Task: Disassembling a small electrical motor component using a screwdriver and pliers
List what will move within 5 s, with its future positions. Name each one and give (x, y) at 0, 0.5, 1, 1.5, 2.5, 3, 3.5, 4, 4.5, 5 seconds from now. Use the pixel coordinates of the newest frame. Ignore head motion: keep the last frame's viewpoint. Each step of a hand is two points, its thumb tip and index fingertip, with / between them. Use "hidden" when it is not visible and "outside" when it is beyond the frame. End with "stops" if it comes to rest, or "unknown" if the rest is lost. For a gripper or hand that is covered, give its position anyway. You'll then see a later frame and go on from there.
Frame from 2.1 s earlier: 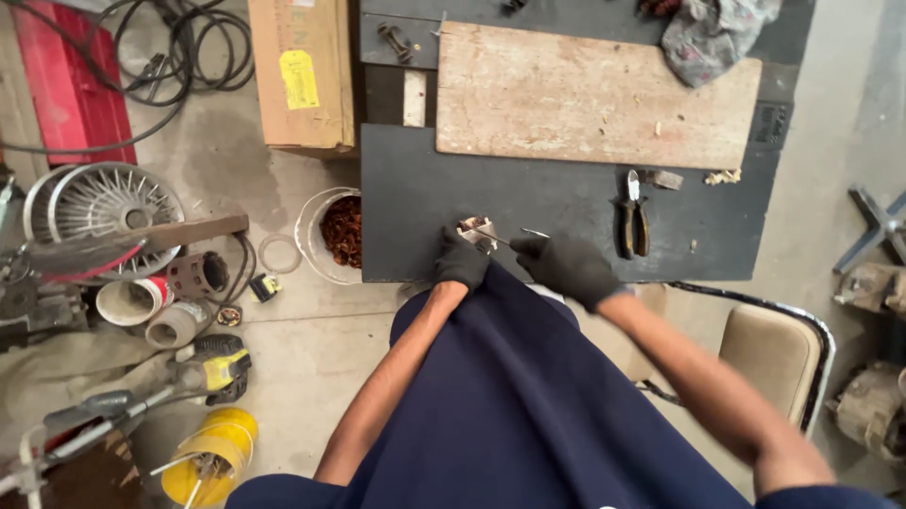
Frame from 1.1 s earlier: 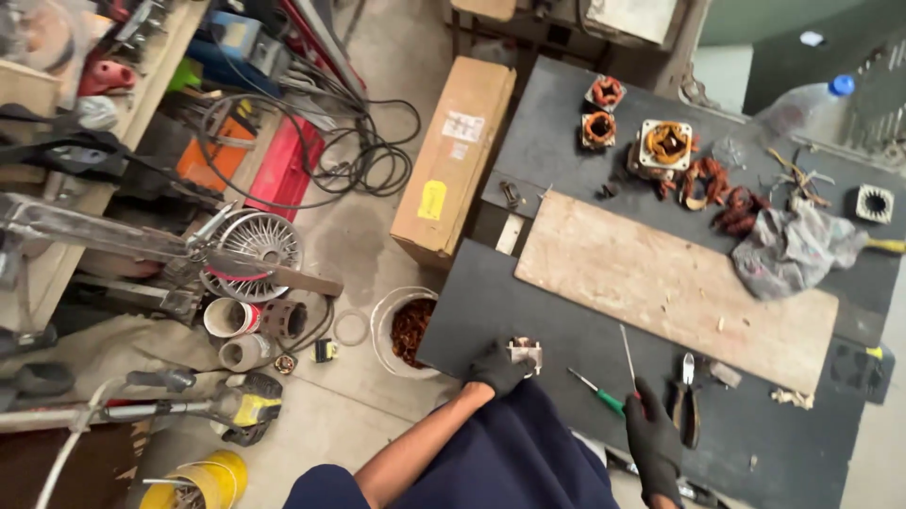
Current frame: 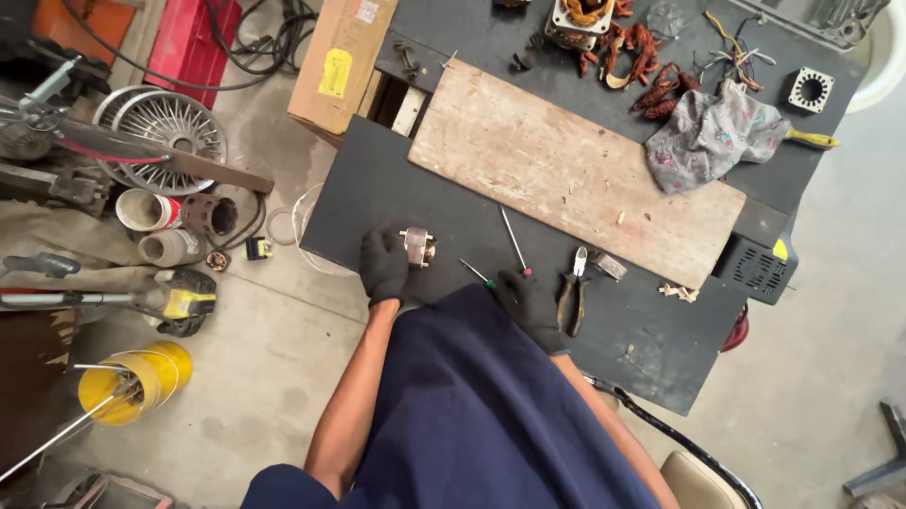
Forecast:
small motor stator with copper windings: (418, 247) (425, 250) (430, 252) (435, 253) (428, 251) (433, 251) (428, 253) (419, 258) (421, 254) (440, 267)
green-handled screwdriver: (486, 280) (483, 278) (463, 267) (453, 258) (447, 261) (442, 243) (462, 275) (456, 275) (428, 254) hidden
left hand: (392, 231)/(388, 223) (416, 213)/(416, 225) (418, 212)/(417, 225) (421, 211)/(421, 231) (418, 208)/(417, 229) (413, 213)/(416, 231) (417, 214)/(416, 228) (409, 241)/(409, 250) (446, 271)/(425, 246) (439, 279)/(414, 247)
right hand: (496, 286)/(501, 276) (482, 290)/(481, 275) (458, 276)/(452, 258) (458, 272)/(446, 251) (448, 262)/(446, 276) (442, 248)/(437, 242) (462, 287)/(465, 274) (455, 282)/(456, 264) (423, 257)/(429, 251) (417, 292)/(427, 260)

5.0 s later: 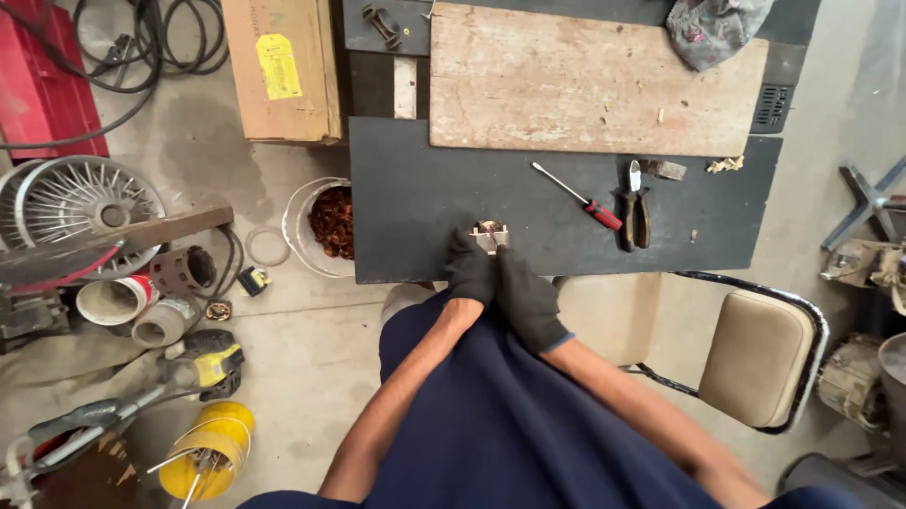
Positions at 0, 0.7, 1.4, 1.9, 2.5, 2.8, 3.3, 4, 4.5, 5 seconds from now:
green-handled screwdriver: hidden hidden hidden (518, 235) (513, 261) (516, 242) (561, 220) (617, 192) (620, 185) (604, 186)
left hand: (493, 247)/(456, 227) (498, 246)/(455, 223) (505, 250)/(456, 225) (507, 246)/(453, 222) (505, 247)/(455, 223) (508, 249)/(454, 224) (500, 253)/(455, 228) (508, 253)/(457, 233) (511, 242)/(463, 234) (495, 219)/(487, 203)
right hand: (506, 279)/(501, 245) (509, 221)/(517, 221) (513, 258)/(512, 245) (522, 239)/(513, 225) (506, 260)/(509, 245) (517, 231)/(521, 234) (501, 267)/(500, 254) (604, 199)/(610, 174) (593, 207)/(597, 182) (594, 234)/(593, 209)

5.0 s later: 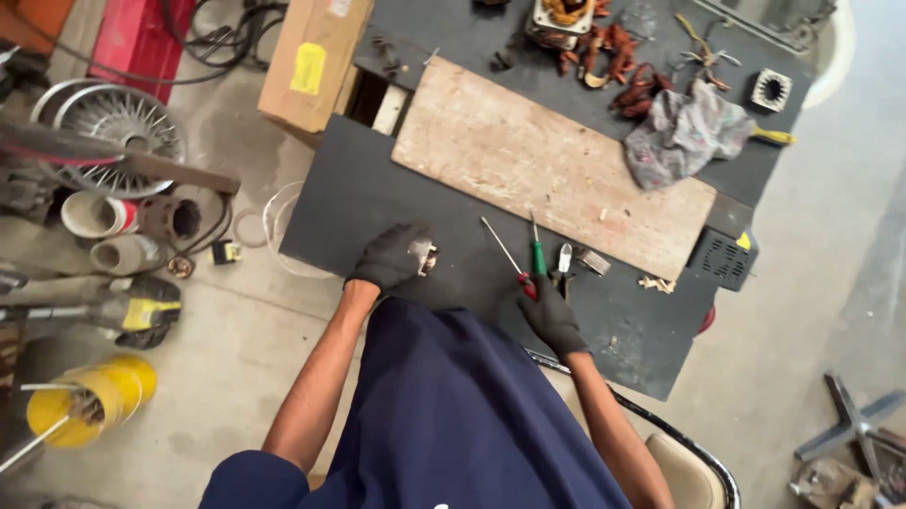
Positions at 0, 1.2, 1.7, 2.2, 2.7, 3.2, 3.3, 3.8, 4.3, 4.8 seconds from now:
red-handled screwdriver: (514, 263) hidden (408, 247) (414, 229) (439, 281) (431, 246) (429, 229) (452, 229) (468, 268) (461, 256)
left hand: (425, 241)/(423, 224) (418, 214)/(414, 232) (413, 210)/(410, 229) (415, 211)/(410, 229) (414, 211)/(412, 229) (415, 213)/(412, 230) (414, 213)/(412, 231) (414, 211)/(414, 226) (419, 212)/(415, 229) (422, 213)/(417, 228)
right hand: (513, 292)/(523, 273) (426, 235)/(440, 232) (456, 282)/(470, 293) (428, 231)/(451, 230) (462, 316)/(463, 296) (451, 253)/(464, 248) (442, 243)/(453, 240) (478, 237)/(471, 237) (481, 276)/(479, 268) (470, 267)/(472, 261)

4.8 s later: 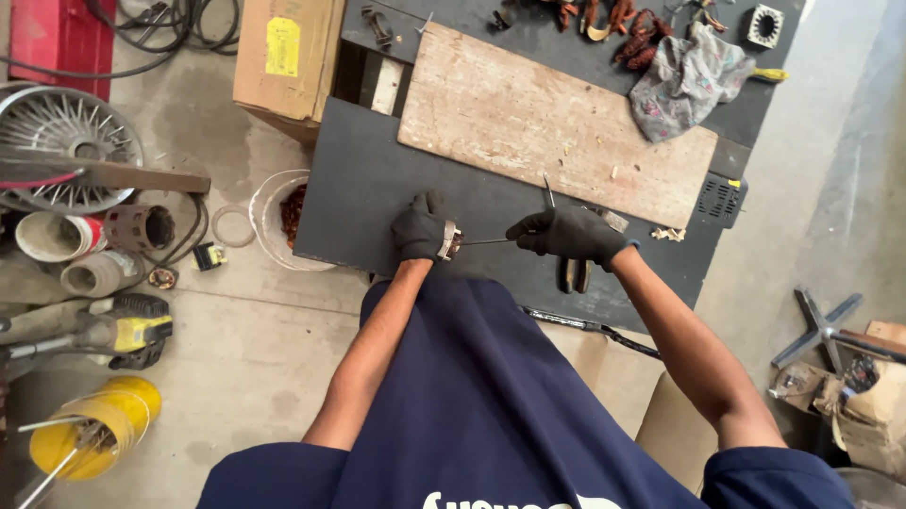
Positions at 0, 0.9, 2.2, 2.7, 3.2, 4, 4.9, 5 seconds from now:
small motor stator with copper windings: (449, 240) (451, 236) (451, 235) (451, 236) (450, 235) (457, 233) (462, 225) (463, 226)
red-handled screwdriver: (514, 239) (466, 285) (490, 284) (507, 276) (496, 272) (491, 277) (499, 251) (513, 240)
left hand: (434, 193)/(429, 209) (432, 197)/(434, 214) (435, 197)/(433, 212) (436, 195)/(435, 211) (434, 196)/(435, 212) (441, 193)/(447, 211) (452, 186)/(450, 204) (450, 187)/(452, 205)
right hand: (513, 246)/(511, 239) (469, 304)/(470, 284) (486, 297)/(492, 281) (504, 290)/(504, 276) (497, 295)/(499, 278) (489, 296)/(496, 277) (502, 255)/(501, 261) (514, 240)/(511, 242)

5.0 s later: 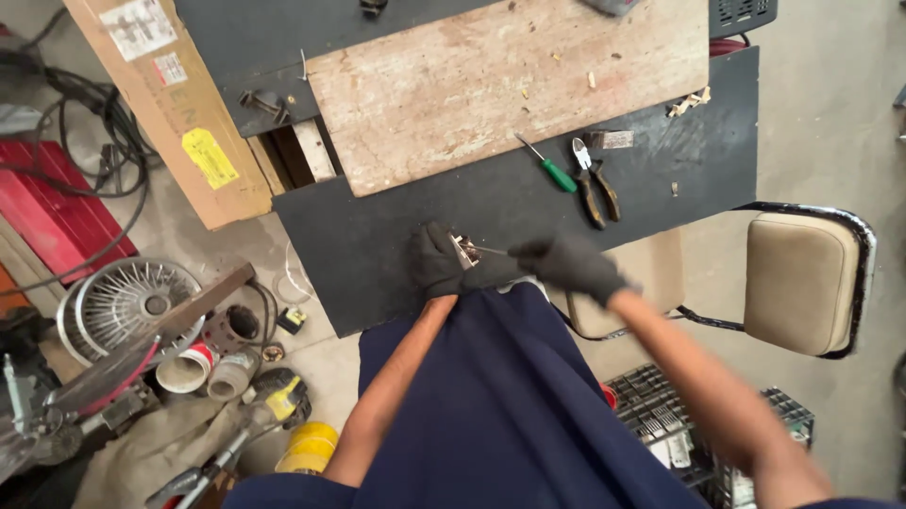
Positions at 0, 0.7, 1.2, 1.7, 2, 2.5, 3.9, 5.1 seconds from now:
red-handled screwdriver: (515, 256) (484, 281) (510, 253) (520, 230) (534, 287) (506, 289) (517, 288) (505, 169)
left hand: (432, 223)/(444, 235) (431, 221)/(443, 234) (432, 224)/(444, 237) (435, 223)/(442, 233) (432, 223)/(442, 235) (432, 221)/(438, 233) (437, 223)/(438, 237) (445, 226)/(458, 220)
right hand: (516, 261)/(516, 253) (480, 310)/(479, 275) (509, 259)/(510, 247) (524, 233)/(517, 219) (550, 308)/(538, 286) (500, 309)/(512, 293) (513, 306)/(515, 287) (500, 168)/(510, 165)

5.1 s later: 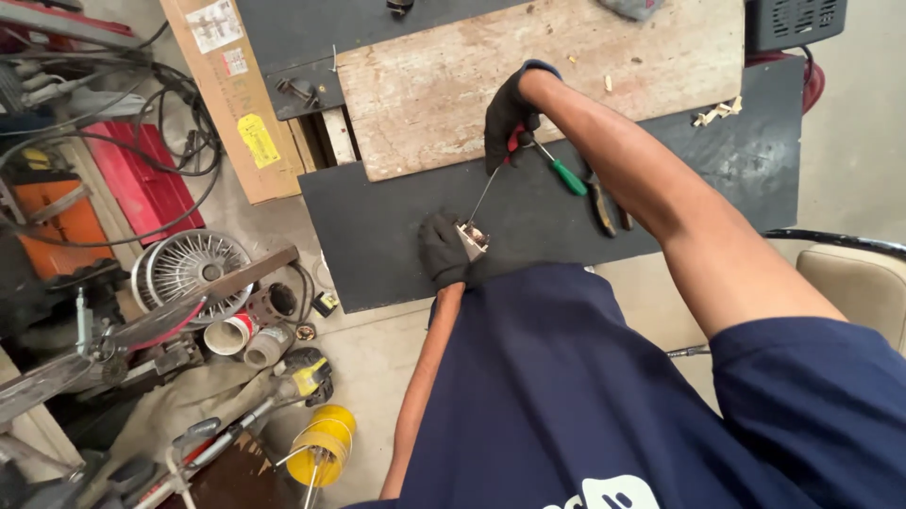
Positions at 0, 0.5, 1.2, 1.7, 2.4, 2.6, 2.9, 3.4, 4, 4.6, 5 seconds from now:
red-handled screwdriver: (497, 170) (511, 244) (486, 163) (524, 190) (540, 248) (530, 267) (529, 292) (537, 282) (536, 273) (538, 273) (512, 263)
left hand: (441, 222)/(456, 217) (419, 222)/(441, 228) (425, 217)/(443, 224) (421, 221)/(440, 225) (414, 248)/(406, 238) (459, 264)/(438, 230) (484, 256)/(441, 235) (470, 257)/(435, 228) (457, 266)/(469, 218) (448, 207)/(450, 218) (444, 209)/(457, 217)
right hand: (491, 168)/(503, 166) (521, 259)/(505, 245) (508, 151)/(495, 154) (527, 199)/(540, 201) (538, 269)/(548, 253) (536, 294)/(532, 258) (531, 312)/(529, 285) (538, 300)/(541, 278) (547, 291)/(542, 270) (552, 290)/(545, 270) (529, 268)/(507, 258)

